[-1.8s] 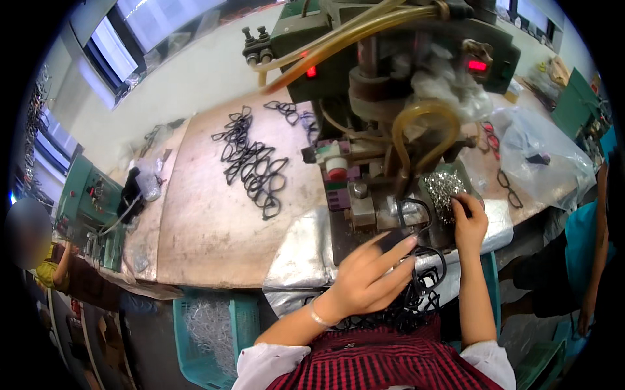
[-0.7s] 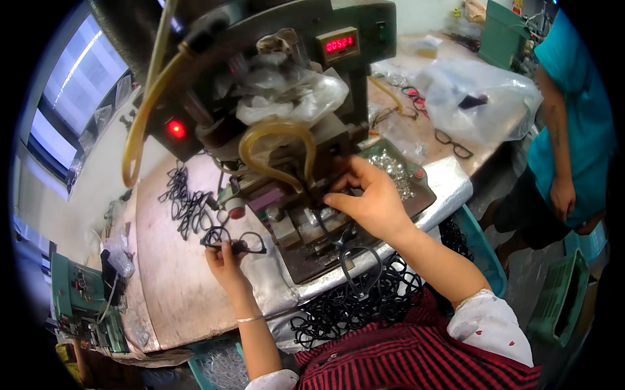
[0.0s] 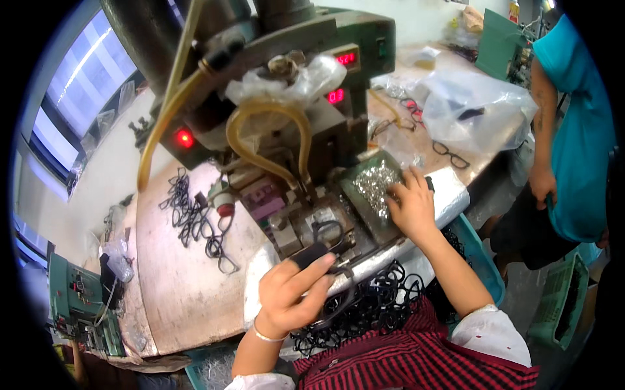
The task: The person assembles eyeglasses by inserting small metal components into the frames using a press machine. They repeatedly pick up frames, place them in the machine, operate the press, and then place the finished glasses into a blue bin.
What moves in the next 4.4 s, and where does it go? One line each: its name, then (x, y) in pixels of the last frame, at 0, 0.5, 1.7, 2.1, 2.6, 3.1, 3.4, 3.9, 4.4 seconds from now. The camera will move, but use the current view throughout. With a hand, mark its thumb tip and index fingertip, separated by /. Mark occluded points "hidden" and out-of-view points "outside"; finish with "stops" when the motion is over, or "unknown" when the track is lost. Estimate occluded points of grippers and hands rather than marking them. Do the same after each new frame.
black eyeglass frame: (332, 268) (342, 255) (348, 260) hidden hidden hidden hidden hidden hidden
black eyeglass frame: (221, 254) (221, 254) (224, 248) (212, 219) (346, 256) (338, 253) (343, 256) stops
black eyeglass frame: hidden hidden hidden hidden (220, 259) (220, 259) (220, 259) (209, 244) (218, 252)
left hand: (329, 279)/(324, 277) (341, 262)/(343, 260) (232, 241)/(230, 237) (206, 229)/(197, 221) (341, 262)/(346, 263) (350, 273)/(350, 262) (209, 249)/(204, 237) (202, 245)/(201, 247) (213, 257)/(208, 252)
right hand: (392, 199)/(395, 190) (354, 182)/(355, 177) (327, 207)/(324, 183) (317, 213)/(315, 178) (384, 195)/(386, 185) (374, 184)/(376, 177) (389, 182)/(385, 180) (399, 211)/(396, 202) (328, 208)/(326, 179)

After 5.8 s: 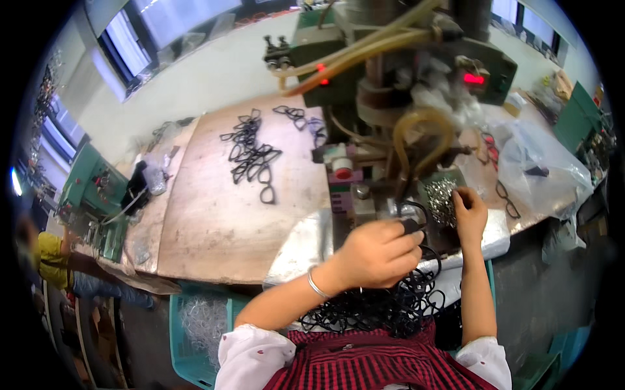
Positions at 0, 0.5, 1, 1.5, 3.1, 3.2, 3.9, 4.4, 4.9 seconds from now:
black eyeglass frame: (267, 185) (260, 182) (302, 176) (330, 179) (416, 247) (416, 247) (416, 247) hidden hidden
black eyeglass frame: hidden hidden hidden hidden (251, 165) (251, 167) (297, 204) (391, 252) (422, 242)
black eyeglass frame: hidden hidden hidden hidden (248, 174) (247, 176) (270, 189) stops
black eyeglass frame: hidden hidden hidden hidden (256, 158) (253, 158) (279, 183) stops
black eyeglass frame: hidden hidden hidden hidden (241, 174) (240, 175) (259, 198) stops
left hand: (407, 261)/(414, 251) (271, 177)/(262, 177) (296, 177)/(295, 177) (318, 186)/(309, 176) (264, 167)/(263, 159) (264, 169)/(264, 161) (286, 209)/(280, 194) (370, 242)/(374, 241) (403, 228)/(413, 243)
right hand: (457, 194)/(457, 191) (448, 205)/(449, 199) (431, 198)/(433, 182) (409, 198)/(419, 169) (456, 204)/(456, 198) (456, 204)/(456, 197) (409, 197)/(422, 165) (448, 231)/(458, 213) (450, 205)/(456, 201)

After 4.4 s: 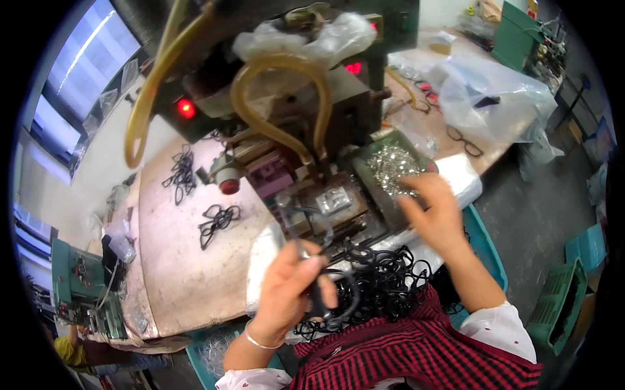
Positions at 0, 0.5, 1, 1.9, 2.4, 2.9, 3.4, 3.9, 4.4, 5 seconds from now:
black eyeglass frame: (320, 265) (358, 238) (333, 242) (333, 242) hidden hidden hidden hidden hidden hidden
black eyeglass frame: (219, 221) (219, 221) (219, 221) (221, 218) (216, 187) (359, 234) (354, 237) (359, 242) (359, 242) hidden
black eyeglass frame: (224, 213) (224, 213) (224, 213) (224, 213) (224, 213) (224, 213) (224, 213) (228, 211) (231, 220) (346, 242)
left hand: (309, 251)/(316, 247) (345, 222)/(364, 232) (263, 239)/(263, 236) (230, 219)/(232, 215) (225, 201)/(204, 193) (351, 254)/(359, 246) (329, 271)/(324, 261) (236, 221)/(237, 211) (228, 222)/(227, 221) (326, 260)/(323, 254)
right hand: (402, 203)/(407, 180) (399, 173)/(404, 167) (408, 168)/(406, 161) (372, 168)/(378, 141) (337, 194)/(342, 150) (407, 172)/(410, 168) (409, 174)/(409, 169) (407, 183)/(406, 175) (349, 185)/(350, 160) (381, 185)/(383, 164)

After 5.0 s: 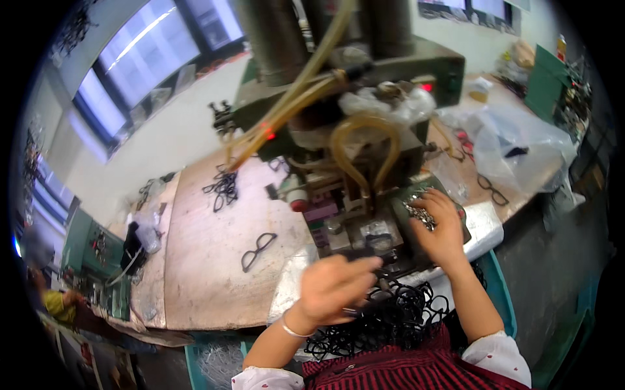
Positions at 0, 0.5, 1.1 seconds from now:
black eyeglass frame: (383, 268) (402, 230) hidden
black eyeglass frame: (259, 252) (259, 252) (267, 238)
left hand: (363, 282)/(364, 275) (417, 266)/(406, 258) (272, 248)/(270, 243)
right hand: (415, 225)/(419, 206) (441, 204)/(447, 192) (439, 209)/(437, 201)

